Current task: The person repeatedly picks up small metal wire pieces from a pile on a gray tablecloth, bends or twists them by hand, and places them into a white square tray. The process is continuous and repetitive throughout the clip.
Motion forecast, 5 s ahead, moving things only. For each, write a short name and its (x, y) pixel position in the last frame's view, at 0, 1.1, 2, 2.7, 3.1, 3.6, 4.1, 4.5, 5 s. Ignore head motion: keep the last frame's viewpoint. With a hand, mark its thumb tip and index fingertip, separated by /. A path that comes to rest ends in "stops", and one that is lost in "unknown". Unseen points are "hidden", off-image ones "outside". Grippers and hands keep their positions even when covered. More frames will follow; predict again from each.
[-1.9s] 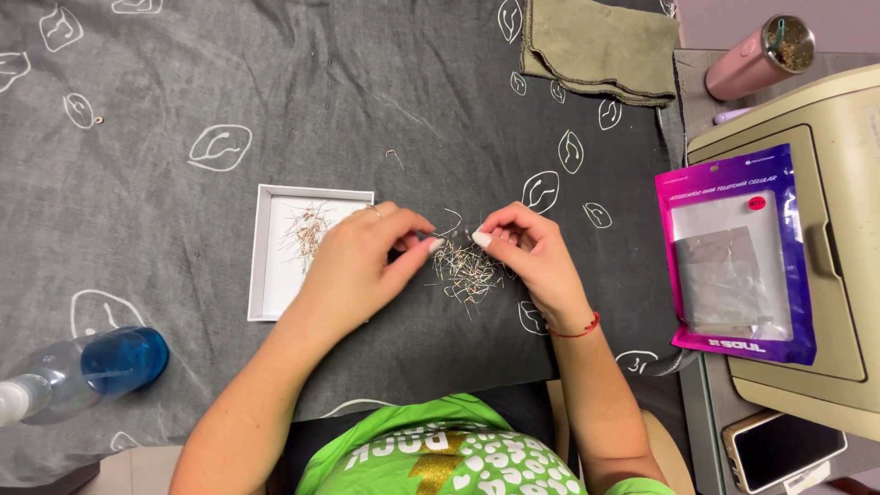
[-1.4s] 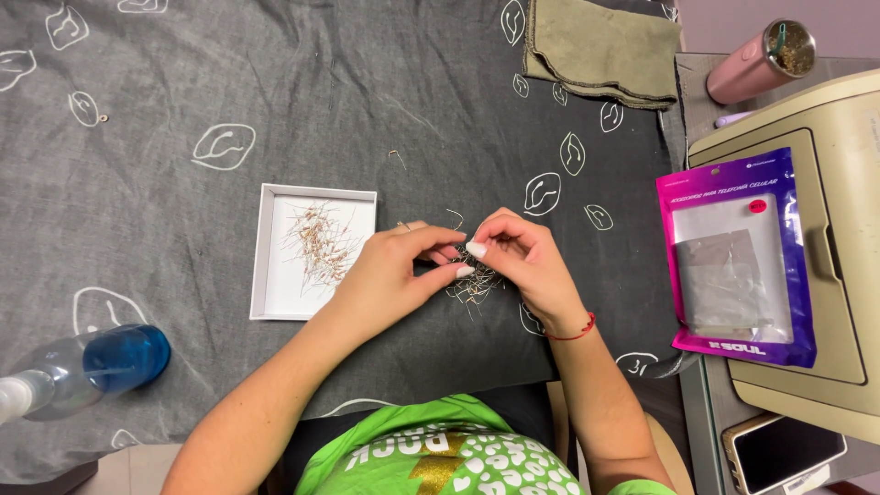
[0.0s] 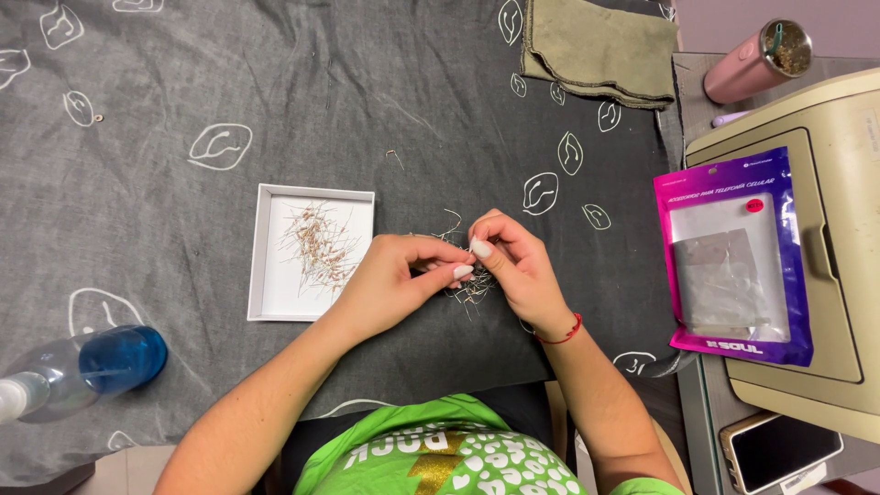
thin metal wire piece: (472, 257) (479, 243) (326, 246) hidden hidden hidden hidden hidden hidden
thin metal wire piece: (457, 216) (457, 216) (457, 216) (461, 237) (466, 222) (458, 237) (459, 243) (455, 248) (453, 249)
left hand: (462, 272)/(477, 260) (460, 261)/(472, 254) (310, 253)/(312, 252) (363, 225)/(358, 198) (415, 235)/(416, 219) (440, 244)/(448, 222) (442, 243)/(454, 237) (447, 241)/(455, 229) (449, 241)/(453, 227)
right hand: (475, 243)/(472, 249) (541, 221)/(499, 219) (468, 239)/(458, 222) (465, 245)/(472, 240) (480, 229)/(487, 224) (474, 237)/(480, 231) (468, 243)/(461, 243) (464, 251)/(456, 251) (462, 251)/(453, 249)

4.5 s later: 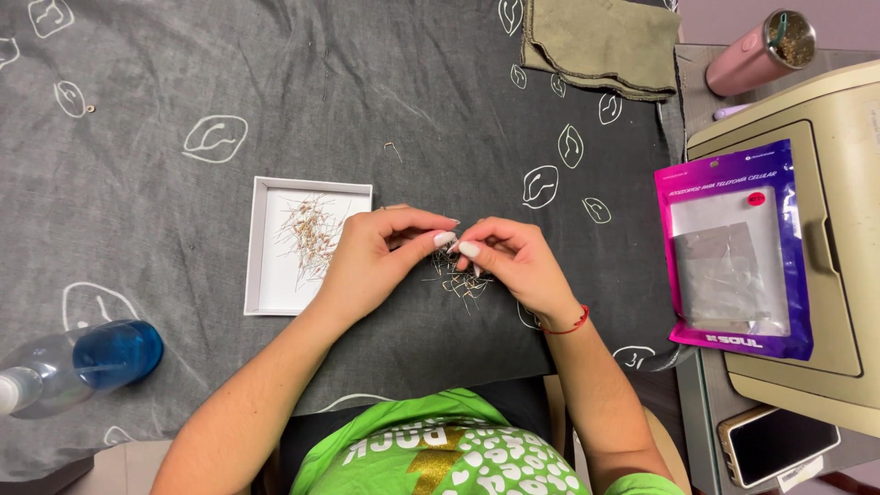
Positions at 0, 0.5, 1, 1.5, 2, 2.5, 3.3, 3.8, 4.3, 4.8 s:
thin metal wire piece: (454, 242) (452, 243) (455, 253) (456, 256) (454, 254) (454, 251) (364, 167) (345, 238) hidden hidden
left hand: (445, 235)/(453, 223) (447, 235)/(452, 221) (451, 237)/(457, 222) (457, 242)/(462, 226) (451, 241)/(457, 228) (448, 241)/(457, 231) (348, 180)/(363, 161) (332, 241)/(332, 243) (354, 214)/(348, 207) (388, 215)/(386, 207)
right hand: (463, 246)/(455, 246) (461, 245)/(452, 243) (463, 258)/(456, 256) (462, 266)/(453, 262) (459, 265)/(451, 260) (460, 262)/(450, 260) (516, 204)/(498, 203) (494, 239)/(498, 229) (490, 265)/(494, 253) (491, 270)/(494, 258)

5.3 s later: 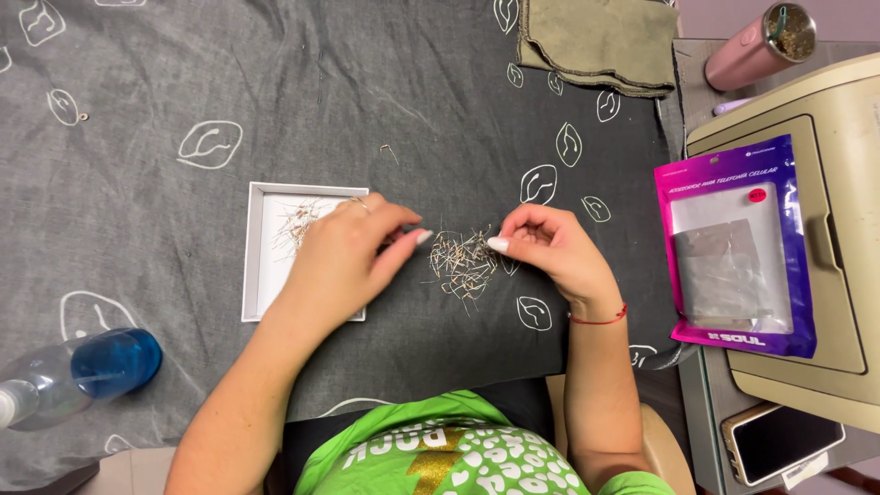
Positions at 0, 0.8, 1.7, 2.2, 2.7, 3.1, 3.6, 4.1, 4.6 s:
thin metal wire piece: (487, 238) (474, 247) (482, 272) (478, 276) (468, 256) (462, 256) (459, 257) (460, 251) (459, 242)
left hand: (417, 237)/(418, 223) (468, 276)/(466, 253) (476, 290)/(468, 279) (470, 292)/(477, 286) (453, 263)/(465, 254) (445, 250)/(466, 242) (451, 254)/(466, 240) (446, 249)/(452, 220) (448, 246)/(466, 214)
right hand: (497, 248)/(500, 239) (482, 247)/(483, 236) (481, 252)/(489, 240) (474, 264)/(479, 266) (473, 261)/(469, 256) (470, 268)/(462, 260) (465, 267)/(451, 273) (467, 258)/(456, 271) (461, 244)/(453, 263)

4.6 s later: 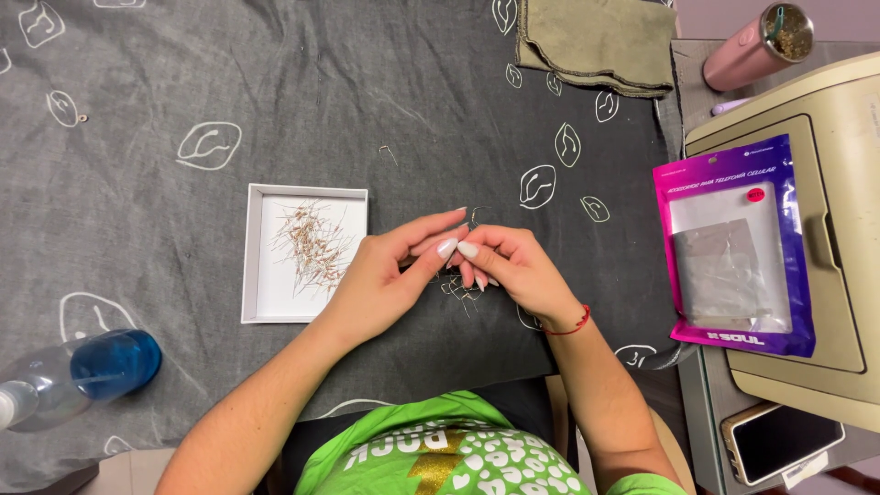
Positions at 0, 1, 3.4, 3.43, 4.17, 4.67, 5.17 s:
left hand: (447, 247)/(465, 214) (446, 253)/(456, 233) outside (515, 329)/(564, 323) (339, 161)/(369, 169) unknown
right hand: (460, 245)/(452, 264) (459, 252)/(449, 279) (473, 231)/(482, 229) (474, 232)/(483, 231) (482, 229)/(490, 229) (483, 225)/(489, 225) (485, 221)/(491, 220)

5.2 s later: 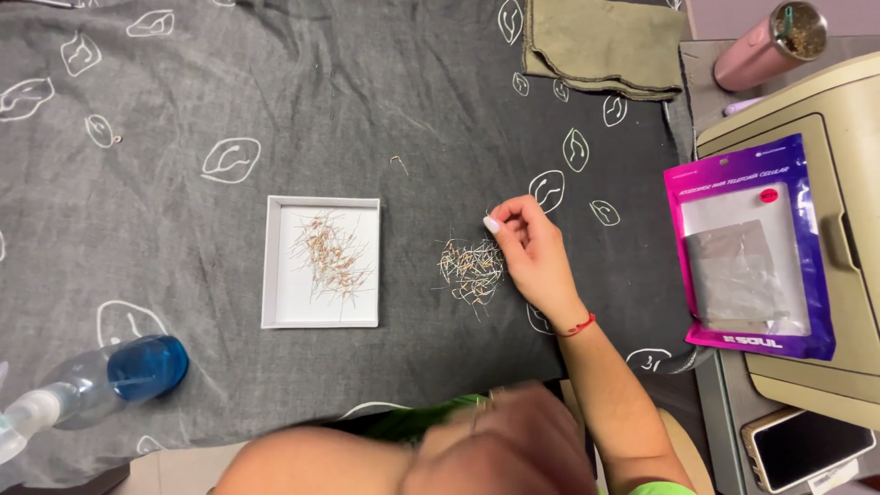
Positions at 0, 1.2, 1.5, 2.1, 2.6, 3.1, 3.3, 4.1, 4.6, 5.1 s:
thin metal wire piece: (488, 214) (472, 241) (471, 246) (465, 248) stops
left hand: outside (456, 249)/(468, 241) (459, 245)/(467, 228) (457, 238)/(463, 219) (467, 243)/(469, 231) (457, 233)/(466, 230) (461, 238)/(467, 229) (467, 247)/(468, 237) (461, 244)/(470, 230) (459, 246)/(472, 235)
right hand: (492, 222)/(498, 220) (483, 244)/(476, 239) (479, 248)/(472, 244) (475, 255)/(465, 250) (467, 257)/(459, 243) (463, 262)/(457, 249) (463, 260)/(457, 251) (464, 255)/(461, 252) (460, 256)/(457, 257) (462, 258)/(462, 265)

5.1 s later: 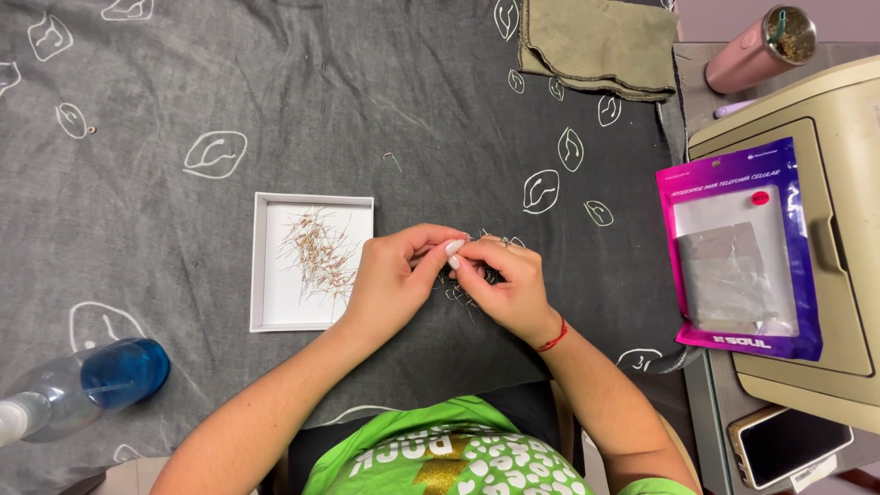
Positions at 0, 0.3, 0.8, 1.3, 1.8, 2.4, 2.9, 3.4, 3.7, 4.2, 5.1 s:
thin metal wire piece: (455, 252) (453, 249) (455, 246) (455, 230) (463, 235) (463, 237) (398, 210) (334, 242) hidden hidden hidden
left hand: (452, 245)/(465, 234) (449, 237)/(462, 230) (453, 232)/(457, 221) (447, 224)/(455, 223) (455, 232)/(462, 230) (454, 233)/(460, 231) (390, 215)/(395, 211) (321, 245)/(319, 244) (351, 218)/(345, 219) (439, 254)/(443, 231) (435, 247)/(455, 238)
right hand: (454, 257)/(454, 264) (453, 258)/(449, 261) (456, 254)/(454, 256) (458, 265)/(441, 247) (459, 264)/(446, 256) (457, 265)/(445, 254) (496, 222)/(470, 232) (487, 225)/(489, 213) (459, 245)/(464, 233) (463, 241)/(471, 239) (462, 250)/(452, 250)

